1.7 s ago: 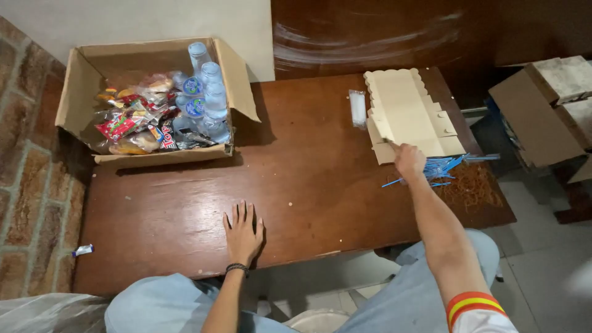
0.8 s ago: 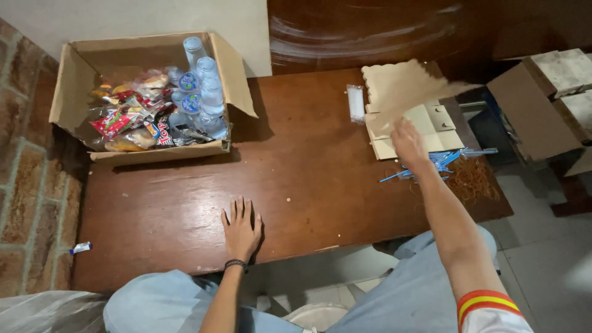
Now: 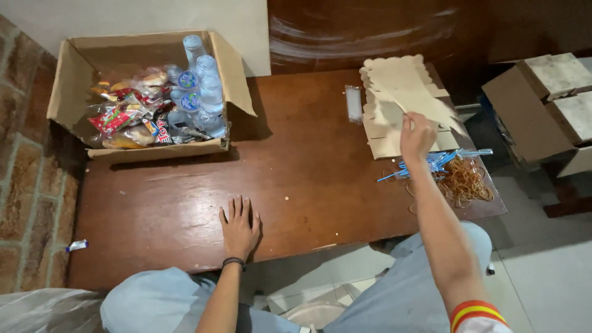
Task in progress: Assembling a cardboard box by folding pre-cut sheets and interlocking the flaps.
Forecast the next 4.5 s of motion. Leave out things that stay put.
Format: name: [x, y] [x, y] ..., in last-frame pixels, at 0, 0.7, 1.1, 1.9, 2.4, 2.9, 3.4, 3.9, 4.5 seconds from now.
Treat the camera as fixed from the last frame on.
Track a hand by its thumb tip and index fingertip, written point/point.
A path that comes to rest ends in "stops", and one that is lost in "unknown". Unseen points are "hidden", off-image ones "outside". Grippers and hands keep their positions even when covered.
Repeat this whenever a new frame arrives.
pre-cut cardboard box sheet with scalloped edge: [407, 102] [398, 120] [336, 136] [307, 172] [306, 169] [302, 169] [294, 181] stops
left hand: [257, 213]/[249, 200] [257, 213]/[249, 200] [255, 214]/[248, 200] [261, 237]/[255, 219] [265, 225]/[255, 211] [263, 223]/[263, 224] [257, 231]/[259, 235] [264, 240]/[257, 240] [261, 222]/[255, 232]
right hand: [405, 117]/[406, 114] [372, 151]/[371, 148] [315, 182]/[315, 181] [333, 216]/[338, 196] [338, 224]/[351, 203] [330, 222]/[335, 201] [334, 215]/[350, 201] [330, 232]/[350, 217] [329, 217]/[345, 218]

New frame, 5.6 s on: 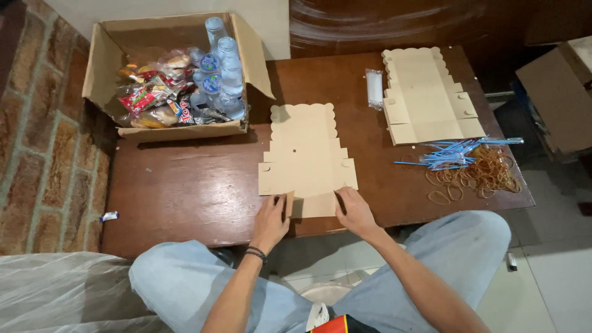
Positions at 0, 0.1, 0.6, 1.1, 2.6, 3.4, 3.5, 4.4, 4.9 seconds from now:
left hand: [287, 218]/[285, 195] [288, 218]/[286, 196] [291, 225]/[289, 199] [286, 197]/[287, 197] [290, 219]/[286, 201] [288, 212]/[255, 191] [287, 211]/[254, 189] [289, 212]/[264, 185] [289, 212]/[262, 183]
right hand: [338, 205]/[335, 192] [335, 213]/[332, 192] [330, 207]/[327, 201] [332, 195]/[333, 194] [330, 218]/[333, 200] [329, 214]/[361, 183] [329, 214]/[361, 182] [332, 218]/[354, 188] [333, 207]/[353, 189]

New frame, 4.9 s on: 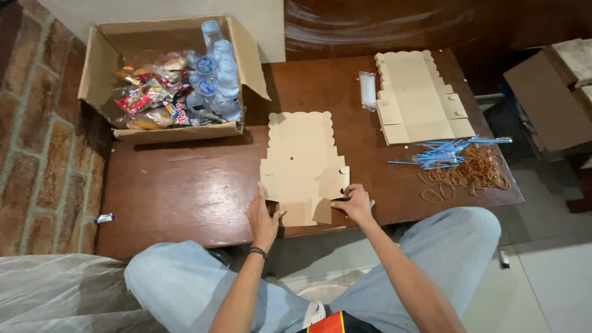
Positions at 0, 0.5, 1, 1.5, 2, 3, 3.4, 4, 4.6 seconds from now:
left hand: [285, 212]/[259, 183] [286, 212]/[260, 183] [286, 213]/[251, 186] [285, 216]/[248, 188] [285, 217]/[262, 184] [289, 220]/[280, 174] [289, 220]/[280, 176] [284, 216]/[282, 185] [285, 217]/[284, 197]
right hand: [329, 206]/[348, 189] [321, 212]/[332, 185] [321, 224]/[333, 183] [321, 229]/[329, 181] [321, 229]/[330, 184] [324, 225]/[325, 171] [326, 225]/[324, 172] [324, 224]/[322, 182] [325, 222]/[325, 201]

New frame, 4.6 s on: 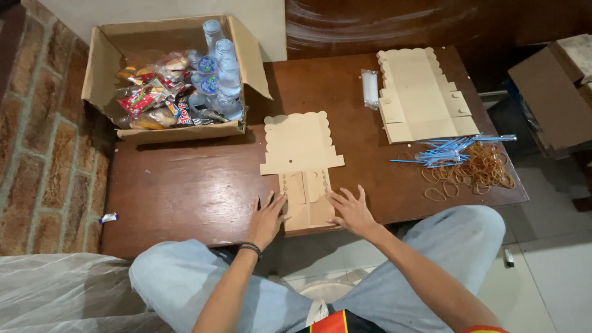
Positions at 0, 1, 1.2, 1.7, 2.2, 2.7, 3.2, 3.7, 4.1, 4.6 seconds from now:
left hand: [288, 216]/[286, 196] [287, 200]/[283, 198] [287, 199]/[282, 195] [283, 202]/[259, 179] [289, 199]/[273, 173] [284, 197]/[281, 165] [278, 189]/[282, 159] [281, 194]/[282, 161] [281, 196]/[283, 168] [288, 199]/[284, 180]
right hand: [328, 221]/[328, 200] [325, 201]/[328, 201] [325, 200]/[331, 198] [323, 201]/[347, 170] [324, 200]/[333, 168] [325, 200]/[322, 158] [326, 198]/[318, 153] [324, 200]/[319, 156] [322, 201]/[321, 166] [324, 201]/[325, 175]

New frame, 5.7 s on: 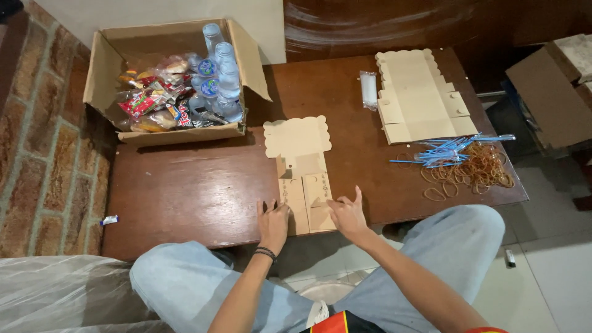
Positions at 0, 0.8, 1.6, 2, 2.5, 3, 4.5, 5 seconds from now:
pre-cut cardboard box sheet with scalloped edge: [302, 173] [302, 173] [304, 180] [304, 186] stops
left hand: [289, 208]/[288, 209] [298, 217]/[283, 199] [294, 217]/[281, 199] [293, 219]/[285, 212] [283, 200]/[280, 206] [287, 198]/[285, 189] [289, 184]/[281, 165] [282, 180]/[280, 151]
right hand: [331, 211]/[328, 203] [330, 218]/[340, 196] [329, 202]/[329, 193] [329, 204]/[327, 198] [326, 197]/[328, 194] [327, 198]/[325, 189] [324, 185]/[324, 158] [323, 184]/[317, 148]

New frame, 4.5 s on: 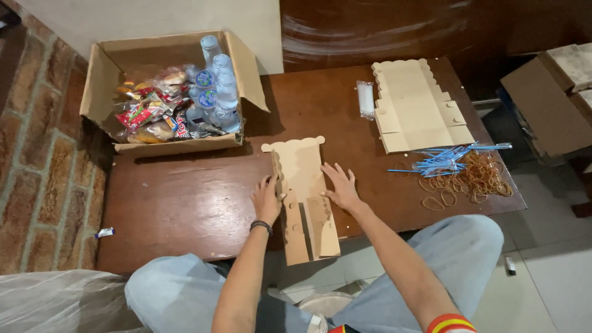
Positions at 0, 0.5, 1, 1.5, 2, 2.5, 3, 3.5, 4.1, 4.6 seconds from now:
pre-cut cardboard box sheet with scalloped edge: [303, 197] [303, 195] [302, 196] [302, 195] [303, 195] [302, 195] [302, 197] [301, 183] stops
left hand: [285, 193]/[278, 174] [278, 189]/[277, 160] [272, 178]/[276, 152] [270, 181]/[275, 157] [277, 189]/[277, 173] [282, 192]/[275, 170] [290, 283]/[284, 226] [287, 246]/[295, 218] [287, 241]/[299, 226] [283, 241]/[297, 224]
right hand: [320, 194]/[321, 167] [320, 193]/[314, 156] [321, 191]/[312, 147] [321, 190]/[313, 155] [322, 190]/[316, 167] [323, 181]/[325, 165] [336, 265]/[334, 215] [328, 244]/[323, 211] [325, 245]/[317, 217] [333, 244]/[322, 215]

